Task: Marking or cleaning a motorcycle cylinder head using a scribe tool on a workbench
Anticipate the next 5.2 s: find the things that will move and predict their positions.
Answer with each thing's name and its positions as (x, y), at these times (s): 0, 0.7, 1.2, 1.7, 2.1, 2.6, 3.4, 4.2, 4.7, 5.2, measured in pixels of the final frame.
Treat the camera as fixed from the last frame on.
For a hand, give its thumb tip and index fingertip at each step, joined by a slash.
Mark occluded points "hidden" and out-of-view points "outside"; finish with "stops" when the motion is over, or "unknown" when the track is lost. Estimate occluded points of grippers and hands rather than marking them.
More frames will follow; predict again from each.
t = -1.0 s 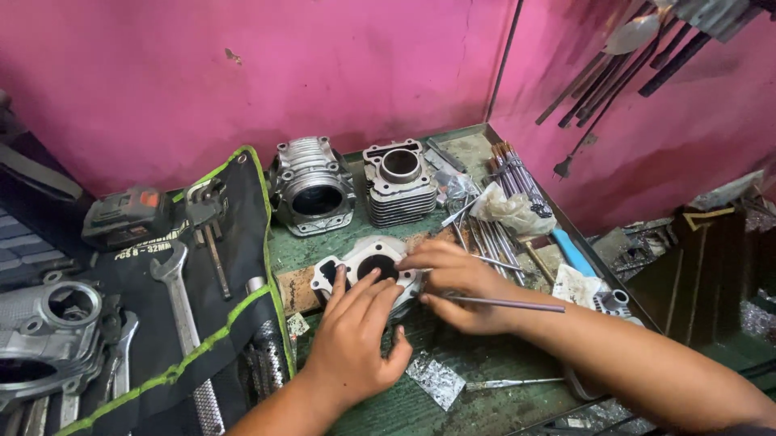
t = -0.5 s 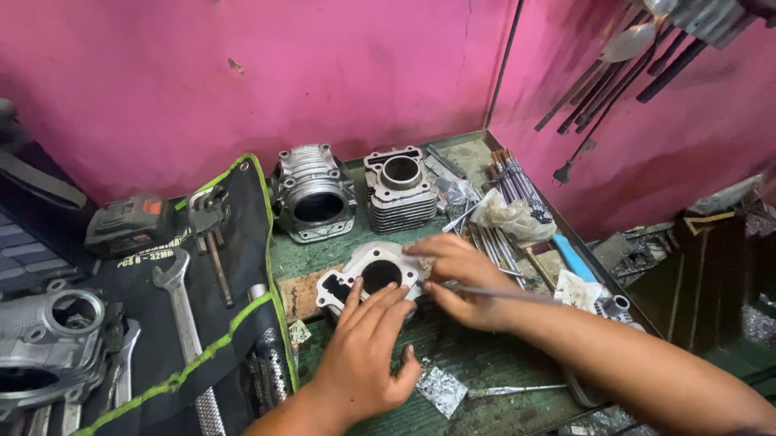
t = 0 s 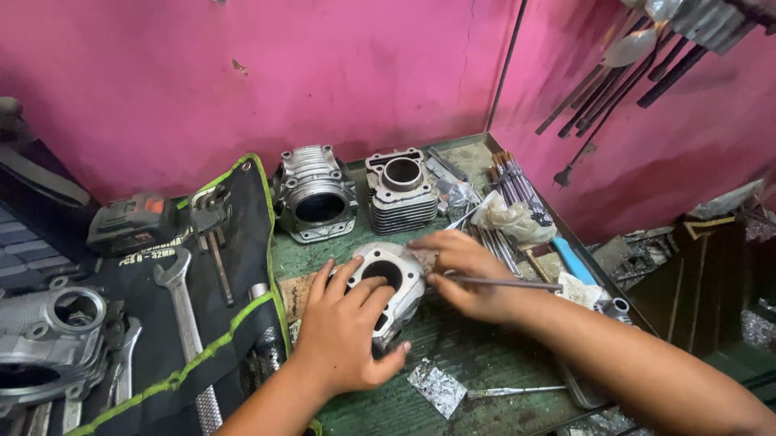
thin purple-gray scribe tool: (497, 282) (494, 310) (487, 305) (485, 299) (489, 314) (491, 314) (491, 295) (497, 296) (494, 307) (492, 311)
left hand: (403, 347)/(392, 290) (390, 358)/(390, 285) (400, 358)/(392, 284) (402, 359)/(393, 281) (402, 359)/(388, 289) (396, 363)/(391, 275) (424, 356)/(388, 273) (406, 359)/(392, 273) (410, 355)/(391, 286) (408, 351)/(389, 285)
right hand: (428, 277)/(445, 283) (420, 296)/(430, 298) (411, 301)/(417, 304) (411, 301)/(404, 295) (412, 314)/(406, 311) (413, 312)/(422, 312) (418, 296)/(423, 297) (427, 314)/(424, 311) (418, 321)/(429, 325) (417, 327)/(410, 329)

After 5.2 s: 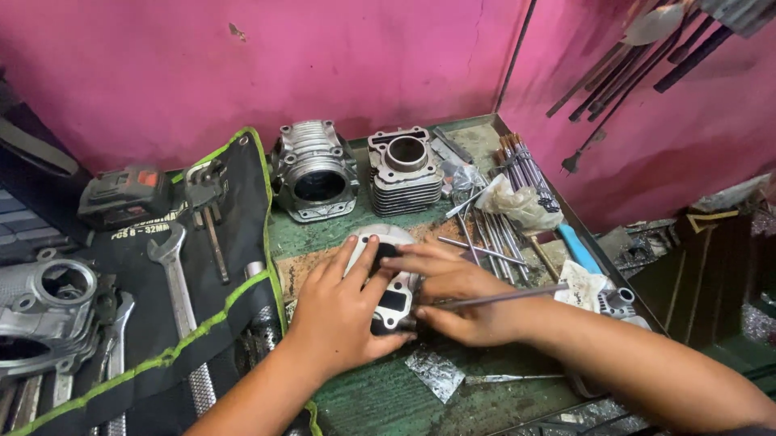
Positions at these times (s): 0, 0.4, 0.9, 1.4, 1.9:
thin purple-gray scribe tool: (497, 298) (494, 292) (496, 272) (501, 296) (504, 278)
right hand: (419, 312)/(411, 313) (420, 298)/(428, 305) (422, 294)/(408, 288) (419, 302)/(415, 297) (426, 299)/(435, 302)

